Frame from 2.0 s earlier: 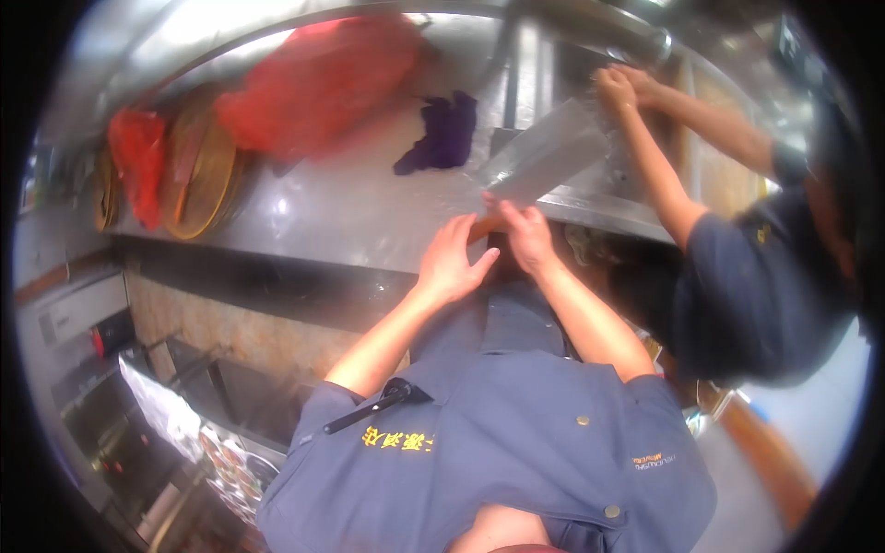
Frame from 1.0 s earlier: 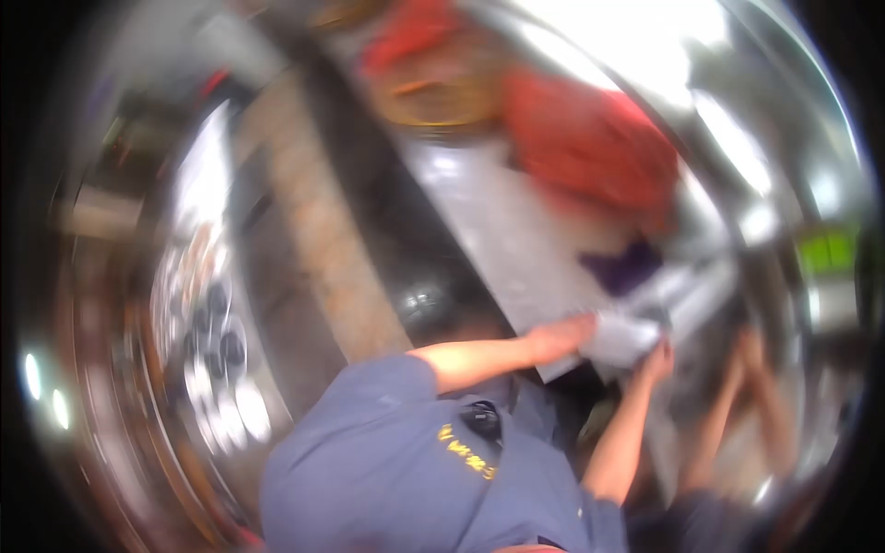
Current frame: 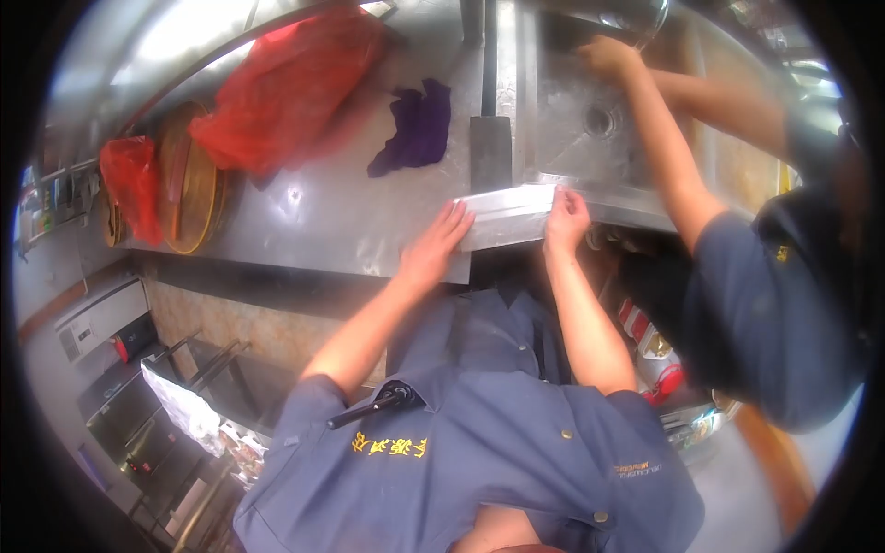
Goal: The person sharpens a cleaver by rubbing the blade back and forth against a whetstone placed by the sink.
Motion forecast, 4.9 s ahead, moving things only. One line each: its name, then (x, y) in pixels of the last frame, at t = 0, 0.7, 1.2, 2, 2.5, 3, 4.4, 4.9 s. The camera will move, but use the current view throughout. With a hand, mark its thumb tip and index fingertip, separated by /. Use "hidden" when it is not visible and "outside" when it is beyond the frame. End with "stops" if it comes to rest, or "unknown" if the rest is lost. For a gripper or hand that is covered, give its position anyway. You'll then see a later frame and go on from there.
steel cleaver with wooden handle: (503, 217) (499, 196) (472, 229) (519, 207) (479, 220) (468, 199) (464, 183) (485, 199)
left hand: (444, 246)/(472, 214) (442, 231)/(465, 199) (430, 274)/(444, 240) (454, 226)/(484, 196) (430, 257)/(445, 223) (427, 244)/(436, 211) (420, 228)/(417, 193) (428, 230)/(448, 198)
right hand: (557, 185)/(555, 190) (556, 161)/(556, 168) (514, 181)/(521, 187) (580, 193)/(577, 196) (529, 173)/(526, 182) (510, 145)/(515, 149) (510, 130)/(517, 132) (537, 166)/(550, 163)

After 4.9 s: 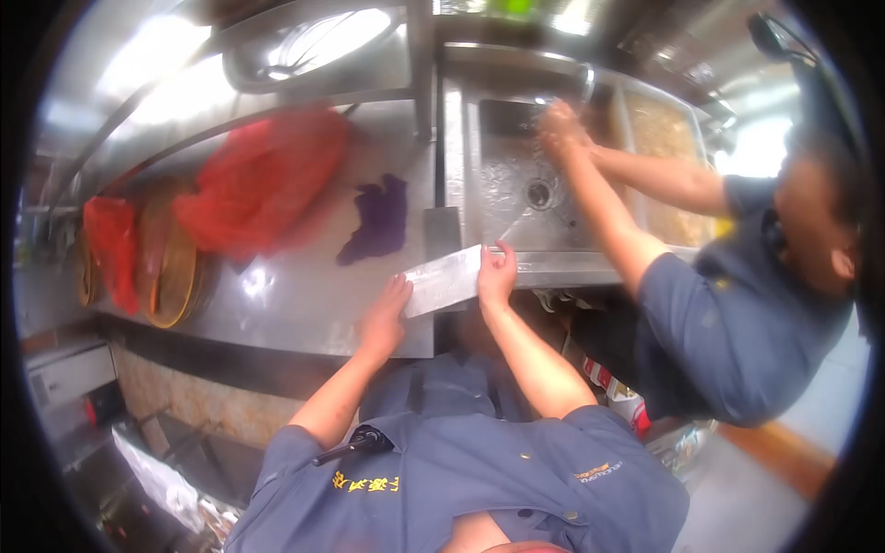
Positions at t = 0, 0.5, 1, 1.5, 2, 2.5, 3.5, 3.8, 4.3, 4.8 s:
steel cleaver with wooden handle: (441, 281) (470, 285) (424, 276) (427, 263) (474, 264) (457, 289) (469, 263) (478, 289) (447, 292) (426, 283)
left hand: (393, 312)/(409, 283) (410, 305)/(437, 278) (391, 322)/(396, 289) (387, 309)/(397, 276) (415, 281)/(446, 259) (404, 317)/(424, 291) (410, 280)/(440, 255) (417, 300)/(448, 276) (403, 332)/(413, 299) (390, 330)/(391, 298)
right hand: (484, 247)/(495, 242) (523, 264)/(525, 267) (456, 227)/(466, 229) (460, 221)/(467, 225) (523, 251)/(521, 253) (498, 259)/(499, 265) (520, 248)/(521, 253) (528, 275)/(531, 280) (490, 250)/(495, 253) (459, 230)/(464, 231)

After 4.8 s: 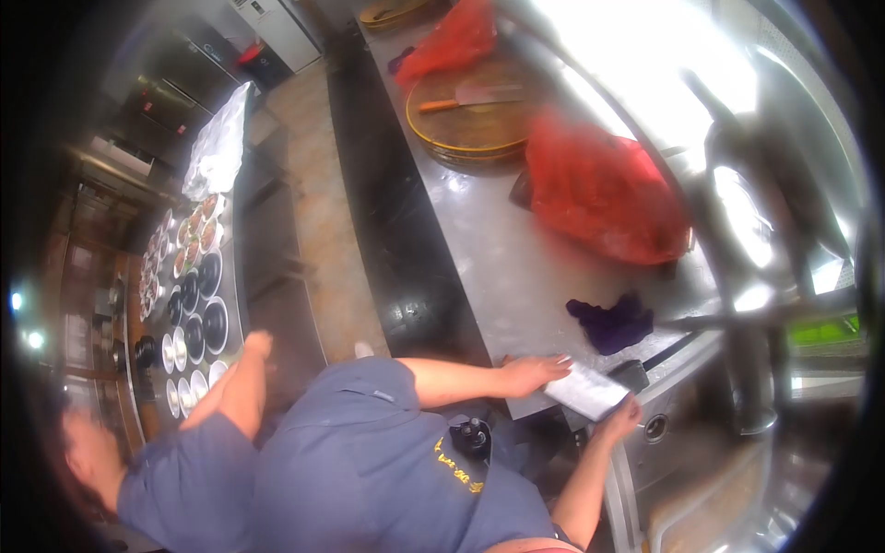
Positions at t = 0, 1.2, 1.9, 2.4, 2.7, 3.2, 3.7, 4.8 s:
steel cleaver with wooden handle: (584, 390) (581, 413) (585, 394) (598, 422) (622, 403) (600, 387) stops
left hand: (536, 379)/(567, 370) (539, 400)/(570, 397) (545, 381)/(574, 374) (576, 395)/(600, 405) (590, 384)/(615, 387) (552, 380)/(583, 370) (551, 389)/(578, 376) (551, 387)/(576, 379)
right hand: (631, 394)/(629, 397) (623, 429)/(618, 434) (632, 406)/(624, 411) (625, 454)/(617, 454) (650, 433)/(642, 436) (646, 390)/(641, 393) stops

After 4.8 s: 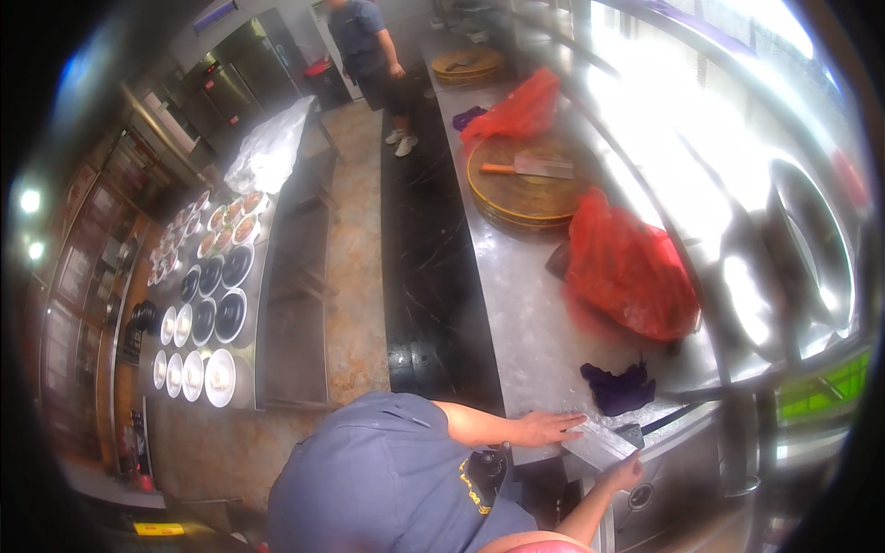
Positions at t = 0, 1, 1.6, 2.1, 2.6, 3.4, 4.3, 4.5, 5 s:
steel cleaver with wooden handle: (597, 445) (584, 454) (588, 449) (615, 470) (609, 469) (600, 439) (613, 472) (590, 480) (591, 453)
left hand: (557, 438)/(581, 432) (543, 445)/(569, 442) (549, 439)/(574, 438) (597, 445)/(618, 455) (576, 452)/(605, 453) (564, 433)/(585, 427) (594, 444)/(617, 453) (570, 451)/(597, 461) (547, 434)/(582, 438)
right hand: (639, 451)/(633, 459) (626, 462)/(623, 462) (630, 456)/(627, 458) (634, 503)/(629, 500) (639, 495)/(635, 494) (639, 448)/(637, 453) (628, 506)/(624, 502) (609, 512)/(605, 507) (629, 464)/(625, 468)

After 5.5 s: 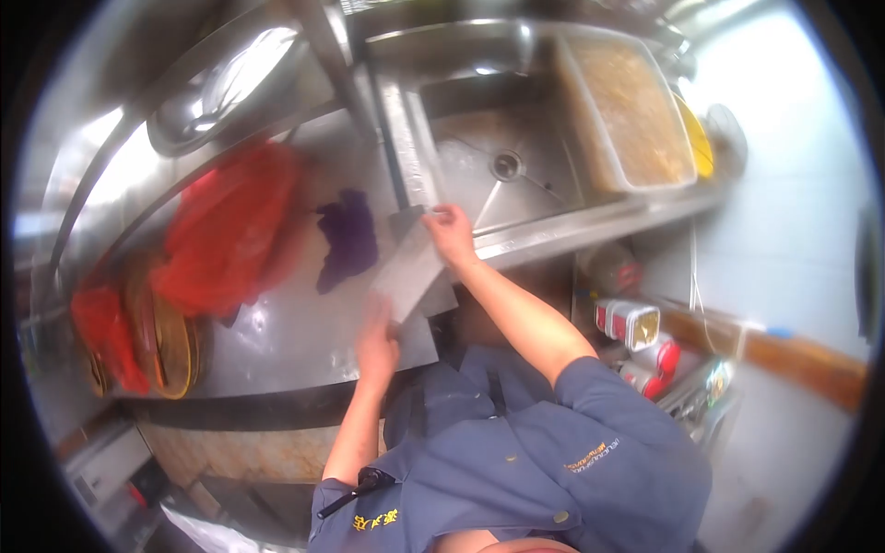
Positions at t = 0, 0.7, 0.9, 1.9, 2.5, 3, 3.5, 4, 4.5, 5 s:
steel cleaver with wooden handle: (408, 271) (466, 285) (448, 264) (435, 298) (462, 272) (416, 281) (407, 274) (452, 253) (449, 278) (430, 306)
left hand: (390, 335)/(391, 302) (404, 310)/(436, 283) (398, 310)/(420, 276) (398, 349)/(405, 317) (418, 305)/(431, 276) (397, 338)/(388, 306) (394, 331)/(387, 301) (406, 291)/(419, 260) (418, 319)/(418, 293) (401, 357)/(399, 327)
right hand: (425, 216)/(434, 212) (510, 258)/(503, 260) (491, 231)/(486, 236) (470, 250)/(470, 247) (516, 238)/(511, 237) (438, 220)/(444, 215) (432, 217)/(440, 212) (508, 224)/(508, 221) (489, 230)/(491, 230) (452, 243)/(459, 237)

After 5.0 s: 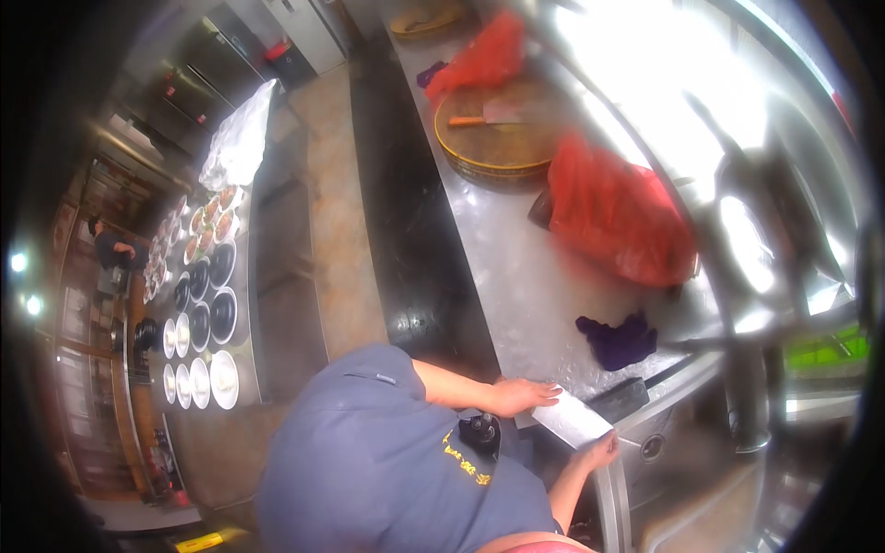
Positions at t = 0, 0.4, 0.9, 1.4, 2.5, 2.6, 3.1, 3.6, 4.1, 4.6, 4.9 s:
steel cleaver with wooden handle: (570, 419) (580, 420) (588, 443) (582, 424) (615, 430) (593, 438) (580, 431) (576, 418) (607, 425) (621, 420) (587, 421)
left hand: (531, 402)/(560, 399) (548, 398)/(576, 398) (566, 414)/(593, 422) (535, 407)/(570, 408) (594, 404)/(618, 411) (571, 413)/(595, 420) (543, 412)/(574, 412) (539, 402)/(565, 397) (586, 397)/(611, 406) (593, 398)/(621, 401) (543, 410)/(574, 406)
right hand: (616, 427)/(617, 430) (617, 441)/(617, 440) (613, 473)/(610, 471) (623, 437)/(619, 435) (637, 461)/(633, 460) (618, 470)/(614, 469) (623, 444)/(619, 445) (621, 424)/(618, 426) (631, 457)/(628, 453) (646, 452)/(641, 450) (628, 433)/(624, 433)

